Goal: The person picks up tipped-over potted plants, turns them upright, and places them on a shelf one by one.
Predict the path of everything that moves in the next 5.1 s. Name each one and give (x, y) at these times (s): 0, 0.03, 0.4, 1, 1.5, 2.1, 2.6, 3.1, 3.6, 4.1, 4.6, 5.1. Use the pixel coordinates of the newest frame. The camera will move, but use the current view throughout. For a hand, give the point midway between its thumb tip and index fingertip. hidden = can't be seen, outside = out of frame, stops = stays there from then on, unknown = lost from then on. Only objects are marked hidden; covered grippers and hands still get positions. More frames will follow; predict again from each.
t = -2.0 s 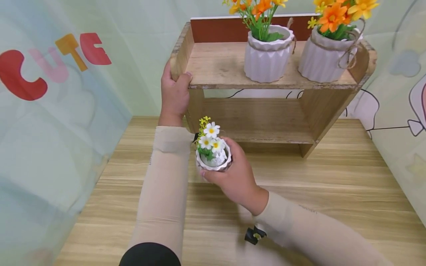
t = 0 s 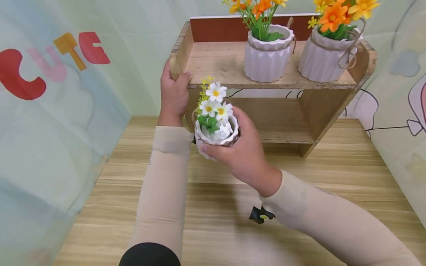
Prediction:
white ribbed pot with white daisies: (216, 132) (216, 132) (217, 123) (219, 101) (219, 78) (218, 66) (218, 66) (215, 65) (214, 64) (211, 59) (211, 56) (210, 53)
right hand: (203, 126) (203, 125) (204, 116) (206, 94) (204, 70) (204, 57) (204, 59) (205, 57) (205, 57) (205, 51) (203, 50) (203, 47)

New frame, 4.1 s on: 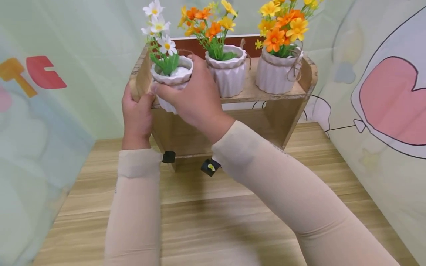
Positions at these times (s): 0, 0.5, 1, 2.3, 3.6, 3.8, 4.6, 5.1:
white ribbed pot with white daisies: (172, 78) (172, 75) (171, 71) (171, 68) stops
right hand: (165, 71) (163, 69) (163, 66) (162, 63) stops

